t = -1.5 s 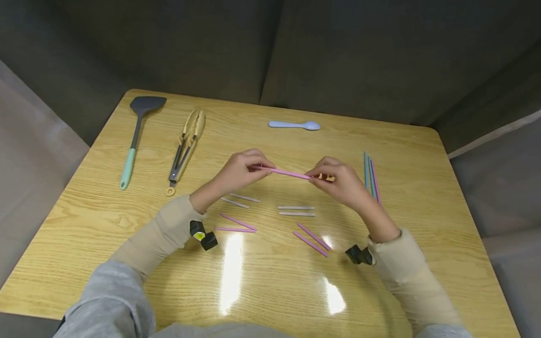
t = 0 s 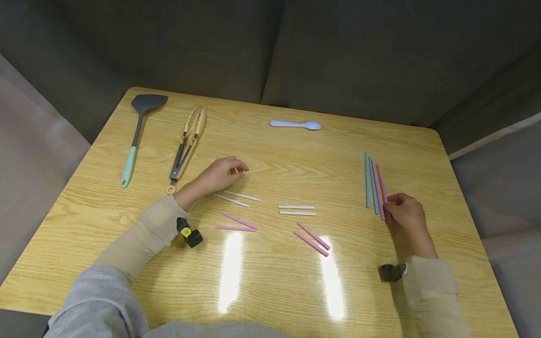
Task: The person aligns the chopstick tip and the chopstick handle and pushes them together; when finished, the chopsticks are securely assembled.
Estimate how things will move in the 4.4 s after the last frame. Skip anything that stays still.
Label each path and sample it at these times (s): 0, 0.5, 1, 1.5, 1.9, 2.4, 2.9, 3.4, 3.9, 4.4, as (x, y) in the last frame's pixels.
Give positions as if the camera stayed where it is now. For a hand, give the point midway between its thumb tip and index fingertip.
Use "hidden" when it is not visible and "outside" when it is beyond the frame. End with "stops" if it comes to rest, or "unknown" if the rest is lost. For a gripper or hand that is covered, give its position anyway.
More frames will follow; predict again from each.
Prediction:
white chopstick tip: (243, 196) (243, 196) (243, 196) (243, 196) (249, 197) (249, 195) (250, 179) (260, 167) (266, 162) (271, 164)
white chopstick handle: (297, 207) (297, 207) (297, 207) (297, 207) (291, 207) (296, 201) (304, 187) (308, 175) (311, 169) (310, 168)
left hand: (254, 172) (253, 182) (251, 194) (251, 195) (251, 195) (251, 190) (254, 180) (262, 166) (270, 162) (275, 166)
right hand: (392, 200) (390, 192) (335, 194) (307, 204) (305, 206) (309, 201) (315, 188) (319, 176) (318, 170) (318, 170)

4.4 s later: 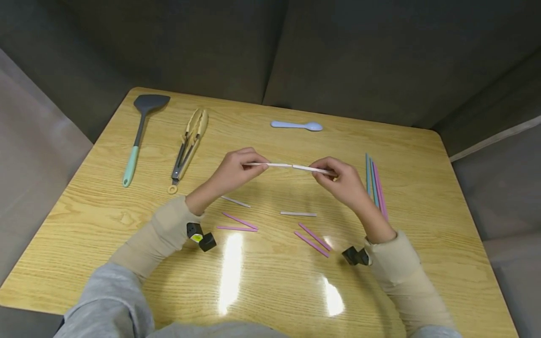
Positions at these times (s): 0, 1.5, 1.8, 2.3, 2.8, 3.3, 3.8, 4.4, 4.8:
white chopstick tip: (272, 164) (271, 170) (270, 170) (272, 170) (271, 170) (276, 166) (295, 156) (382, 162) (382, 178)
white chopstick handle: (311, 169) (307, 173) (307, 172) (306, 172) (306, 174) (308, 170) (327, 171) (392, 188) (390, 202)
left hand: (276, 167) (277, 171) (277, 171) (278, 171) (278, 172) (281, 167) (273, 164) (258, 181) (251, 184)
right hand: (319, 171) (316, 175) (316, 175) (317, 176) (315, 177) (318, 174) (341, 179) (400, 194) (397, 205)

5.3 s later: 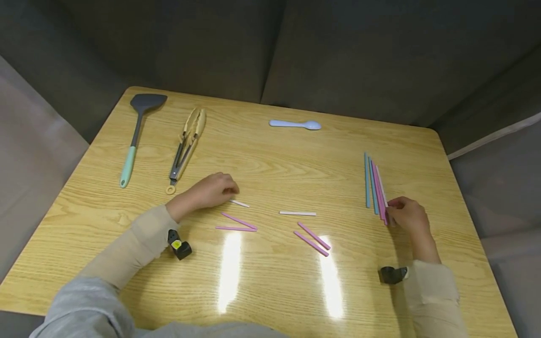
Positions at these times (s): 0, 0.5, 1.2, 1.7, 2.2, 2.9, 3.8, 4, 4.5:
white chopstick tip: (239, 203) (239, 203) (236, 205) (238, 202) (246, 183) (260, 165) (271, 166) stops
white chopstick handle: (298, 213) (298, 213) (295, 213) (293, 211) (307, 185) (314, 172) stops
left hand: (246, 194) (243, 199) (240, 201) (240, 199) (250, 184) (264, 166) (276, 167) stops
right hand: (393, 204) (373, 192) (309, 213) (306, 210) (318, 188) (324, 173) (319, 173) stops

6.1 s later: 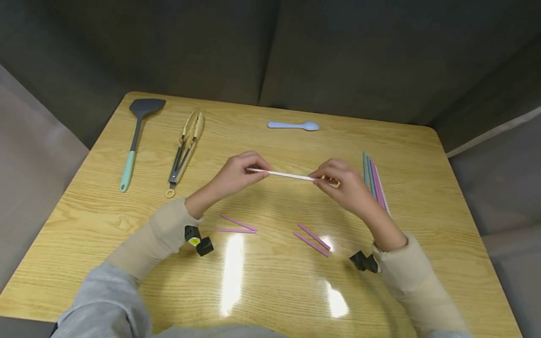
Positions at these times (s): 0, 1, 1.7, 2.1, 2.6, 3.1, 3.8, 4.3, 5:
white chopstick tip: (272, 173) (389, 172) (382, 181) stops
white chopstick handle: (309, 178) (396, 200) (389, 210) stops
pink chopstick tip: (238, 223) (238, 223) (238, 223) (238, 223) (238, 223) (245, 225) (245, 213) (251, 181) (266, 165)
pink chopstick handle: (314, 237) (314, 237) (314, 237) (314, 237) (314, 237) (306, 230) (317, 218) (328, 194) (317, 171)
left hand: (277, 173) (250, 184) (245, 194) (246, 208) (247, 215) (245, 217) (247, 210) (255, 180) (269, 167)
right hand: (320, 179) (402, 203) (396, 205) (391, 195) (325, 219) (317, 230) (323, 218) (334, 194) (324, 173)

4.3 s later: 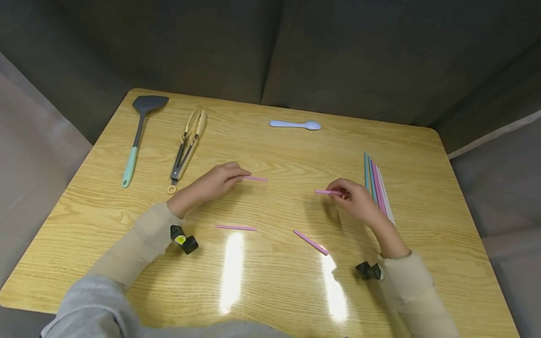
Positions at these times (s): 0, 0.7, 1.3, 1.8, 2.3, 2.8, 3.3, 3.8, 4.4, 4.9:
pink chopstick tip: (253, 178) (267, 162) (274, 162) (273, 164) (273, 166) (274, 167) (274, 167) (274, 170) (278, 172) (355, 164)
pink chopstick handle: (329, 192) (318, 169) (310, 167) (309, 167) (310, 170) (308, 171) (308, 171) (307, 176) (309, 183) (358, 187)
left hand: (256, 177) (270, 165) (275, 164) (277, 166) (277, 168) (278, 168) (277, 167) (280, 171) (272, 168) (256, 175)
right hand: (335, 193) (325, 172) (318, 170) (318, 170) (318, 173) (317, 174) (315, 173) (315, 178) (325, 186) (365, 190)

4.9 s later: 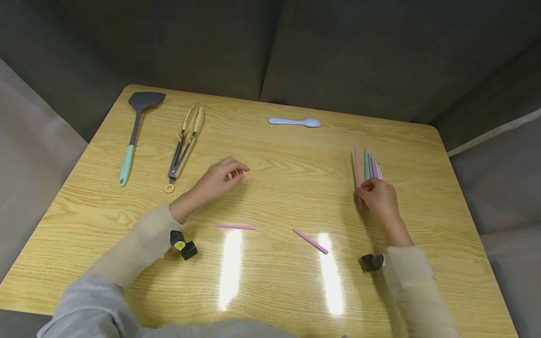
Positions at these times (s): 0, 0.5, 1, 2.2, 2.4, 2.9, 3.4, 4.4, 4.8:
pink chopstick tip: (356, 162) (366, 167) stops
pink chopstick handle: (358, 186) (366, 186) hidden (369, 193) stops
pink chopstick tip: (235, 226) (235, 226) (235, 226) (245, 219) (247, 210) (252, 184) (264, 165) (275, 165) (275, 166)
pink chopstick handle: (310, 241) (310, 241) (310, 241) (312, 221) (316, 208) (319, 186) (315, 174) (309, 170) (309, 170)
left hand: (256, 173) (251, 184) (251, 220) (251, 218) (252, 207) (259, 181) (272, 164) (282, 165) (284, 166)
right hand: (365, 189) (374, 189) (349, 196) (318, 222) (322, 208) (325, 185) (323, 174) (317, 171) (317, 172)

